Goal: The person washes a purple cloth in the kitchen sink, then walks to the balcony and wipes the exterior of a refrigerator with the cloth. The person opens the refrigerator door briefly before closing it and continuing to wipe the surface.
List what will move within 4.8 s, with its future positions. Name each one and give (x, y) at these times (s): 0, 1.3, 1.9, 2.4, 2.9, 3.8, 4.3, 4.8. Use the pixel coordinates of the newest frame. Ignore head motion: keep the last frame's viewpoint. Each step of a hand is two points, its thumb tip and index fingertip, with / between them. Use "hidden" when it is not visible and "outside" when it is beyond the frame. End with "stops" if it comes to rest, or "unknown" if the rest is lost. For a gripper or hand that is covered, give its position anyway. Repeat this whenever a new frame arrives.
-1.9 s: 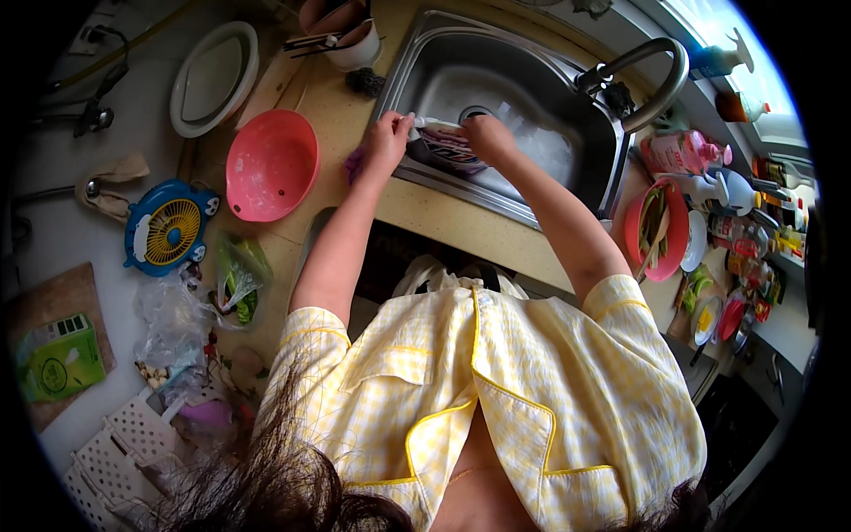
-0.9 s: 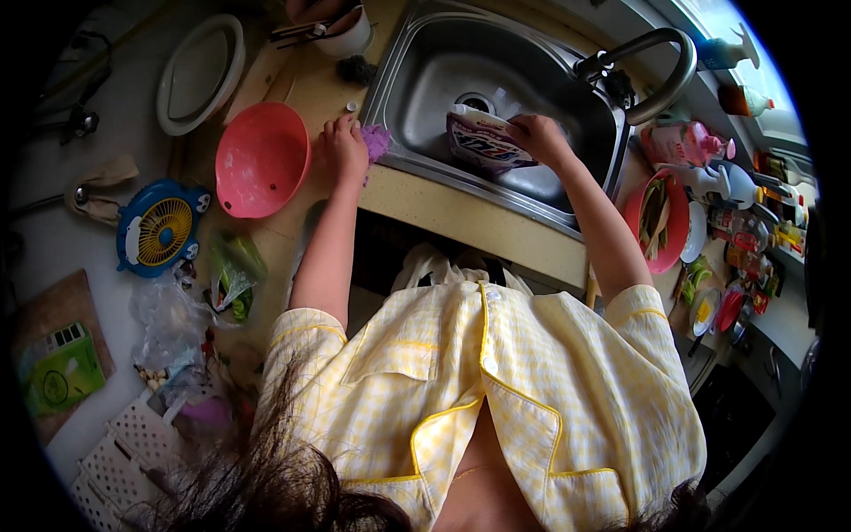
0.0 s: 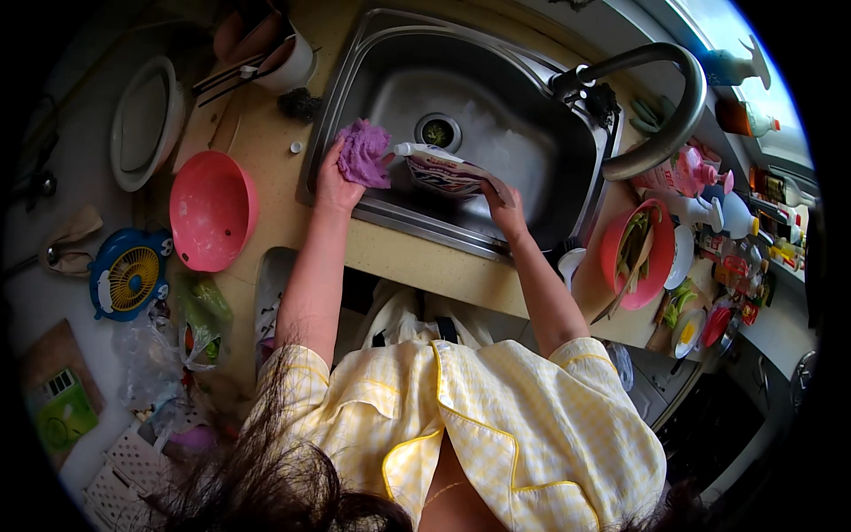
purple cloth: (364, 153) (352, 150) (342, 159) (344, 157) (351, 156) (275, 137) (348, 49) (514, 149)
white and purple detergent pouch: (448, 173) (486, 172) (489, 173) (489, 172) (493, 177) (459, 127) (426, 81) (433, 80)
left hand: (340, 136)/(359, 121) (415, 139)/(423, 120) (394, 121)/(416, 112) (397, 119)/(415, 108) (404, 117)/(422, 112) (360, 105)/(376, 92) (350, 120)/(369, 103) (445, 133)/(468, 130)
right hand: (483, 185)/(481, 172) (532, 162)/(535, 159) (546, 167)/(537, 158) (539, 163)/(539, 158) (543, 161)/(540, 161) (506, 128)/(511, 132) (462, 76)/(460, 76) (469, 138)/(476, 132)

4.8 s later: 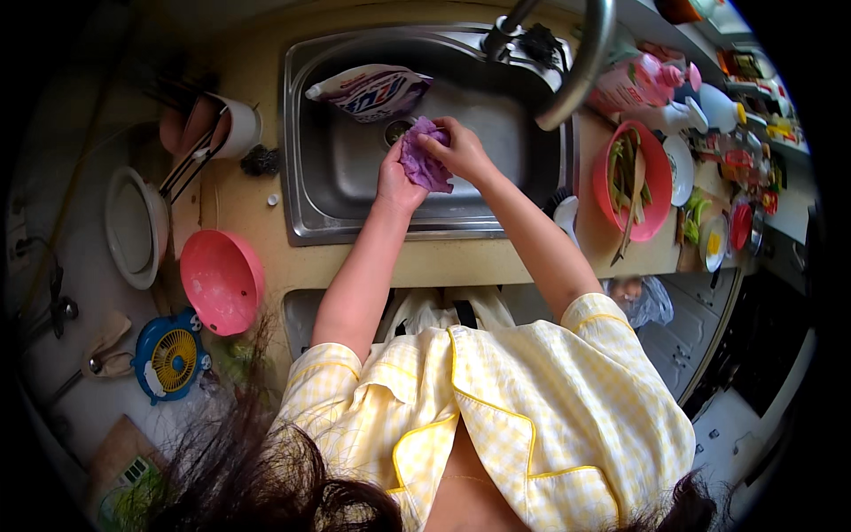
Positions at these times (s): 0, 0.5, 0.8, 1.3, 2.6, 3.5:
purple cloth: (425, 154) (458, 168) (473, 163) (427, 149) (408, 165) (412, 162)
left hand: (403, 137)/(423, 126) (451, 134)/(470, 129) (433, 131)/(453, 119) (418, 139)/(436, 132) (404, 149)/(419, 140) (409, 140)/(424, 131)
right hand: (426, 134)/(432, 124) (460, 149)/(464, 141) (438, 145)/(441, 125) (428, 154)/(430, 133) (403, 172)/(411, 150) (406, 166)/(417, 144)

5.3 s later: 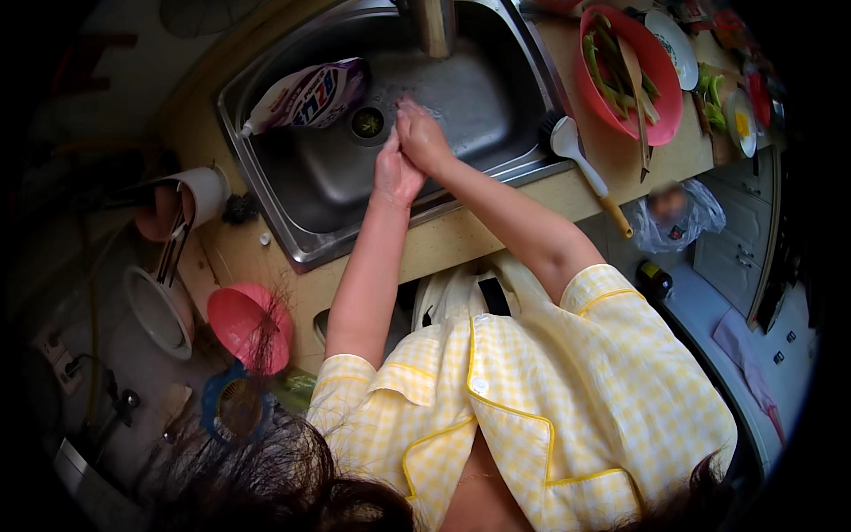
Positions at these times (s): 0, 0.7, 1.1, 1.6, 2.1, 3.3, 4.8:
left hand: (390, 126)/(407, 112) (384, 126)/(389, 111) (374, 122)/(395, 103) (388, 131)/(398, 117) (385, 134)/(393, 119) (392, 134)/(405, 121) (387, 135)/(397, 119)
right hand: (398, 122)/(394, 105) (394, 131)/(384, 110) (387, 138)/(386, 111) (397, 149)/(389, 121) (399, 146)/(394, 123) (406, 140)/(402, 117) (395, 142)/(392, 122)

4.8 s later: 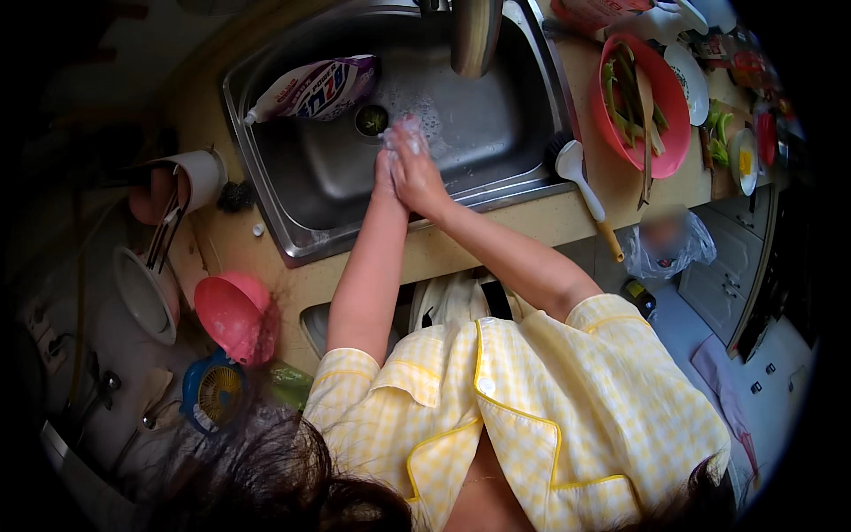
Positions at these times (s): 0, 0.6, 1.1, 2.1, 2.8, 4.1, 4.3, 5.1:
left hand: (394, 133)/(406, 119) (389, 128)/(403, 116) (402, 130)/(415, 118) (382, 128)/(388, 117) (399, 134)/(415, 121) (389, 118)/(405, 105) (392, 121)/(410, 106) (399, 122)/(417, 106)
right hand: (402, 142)/(402, 122) (400, 149)/(394, 118) (407, 144)/(400, 113) (430, 125)/(418, 108) (406, 141)/(403, 114) (397, 143)/(395, 113) (400, 138)/(400, 109) (407, 128)/(404, 103)

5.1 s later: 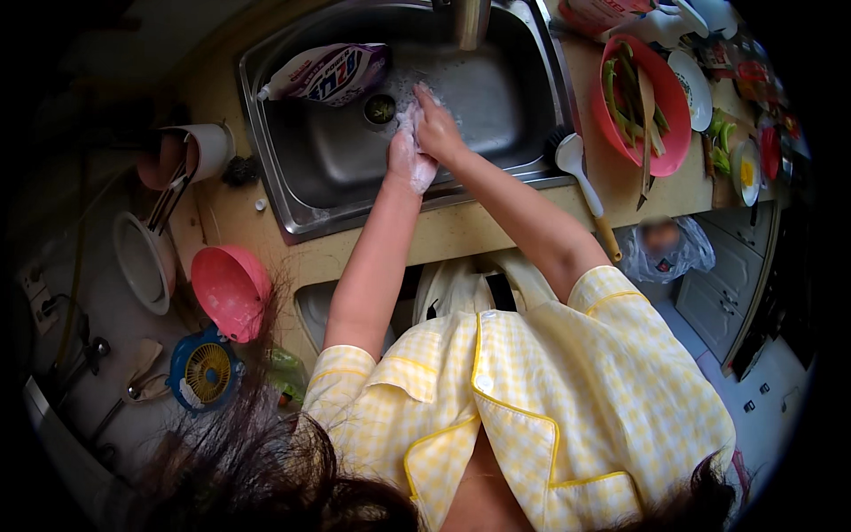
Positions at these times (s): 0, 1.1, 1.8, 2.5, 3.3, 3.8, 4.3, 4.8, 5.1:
purple cloth: (411, 126) (419, 111) (416, 109) (411, 117) (415, 118) (424, 108) (424, 121) (420, 114) (412, 126)
left hand: (403, 111)/(422, 97) (407, 120)/(399, 112) (412, 124)/(403, 111) (375, 103)/(396, 99) (399, 120)/(420, 105) (409, 105)/(424, 93) (415, 112)/(431, 102) stops
right hand: (410, 118)/(409, 94) (436, 87)/(425, 93) (419, 95)/(417, 101) (440, 89)/(428, 97) (410, 120)/(412, 97) (429, 82)/(434, 75) (420, 112)/(422, 96) (416, 130)/(416, 105) (412, 137)/(420, 105)

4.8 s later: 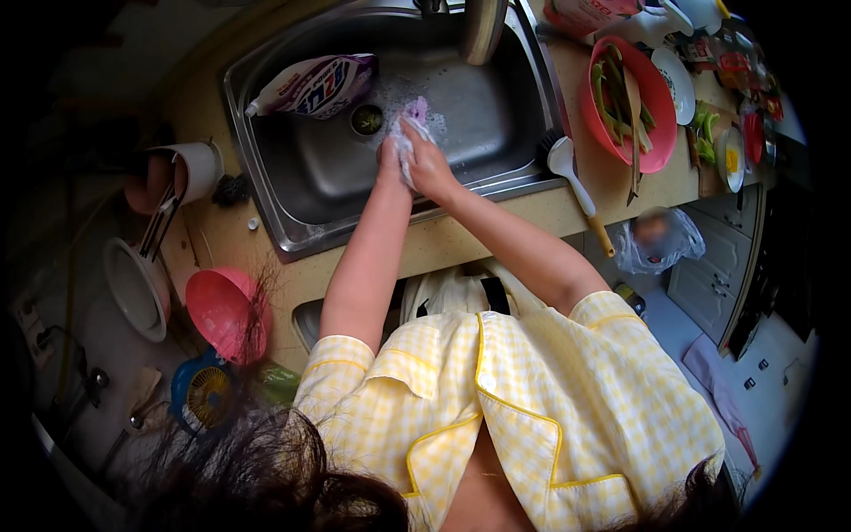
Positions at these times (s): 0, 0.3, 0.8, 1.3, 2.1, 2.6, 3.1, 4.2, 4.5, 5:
purple cloth: (411, 124) (404, 135) (408, 133) (413, 128) (414, 132) (426, 122) (428, 104) (428, 102) (434, 106) (434, 119)
chrome faucet handle: (432, 8) (432, 8) (432, 8) (432, 8) (432, 8) (432, 8) outside outside (460, 1) hidden
left hand: (400, 123)/(416, 109) (403, 125)/(417, 113) (390, 120)/(402, 111) (394, 124)/(415, 109) (410, 111)/(417, 109) (399, 90)/(418, 104) (407, 86)/(420, 84) (407, 85)/(422, 84) (409, 86)/(426, 85) (429, 100)/(444, 92)
right hand: (408, 140)/(407, 114) (405, 147)/(412, 115) (414, 119)/(421, 111) (409, 131)/(407, 107) (440, 118)/(443, 105) (454, 55)/(461, 47) (433, 9)/(438, 1) (433, 22)/(438, 17) (434, 23)/(438, 17) (429, 96)/(428, 94)

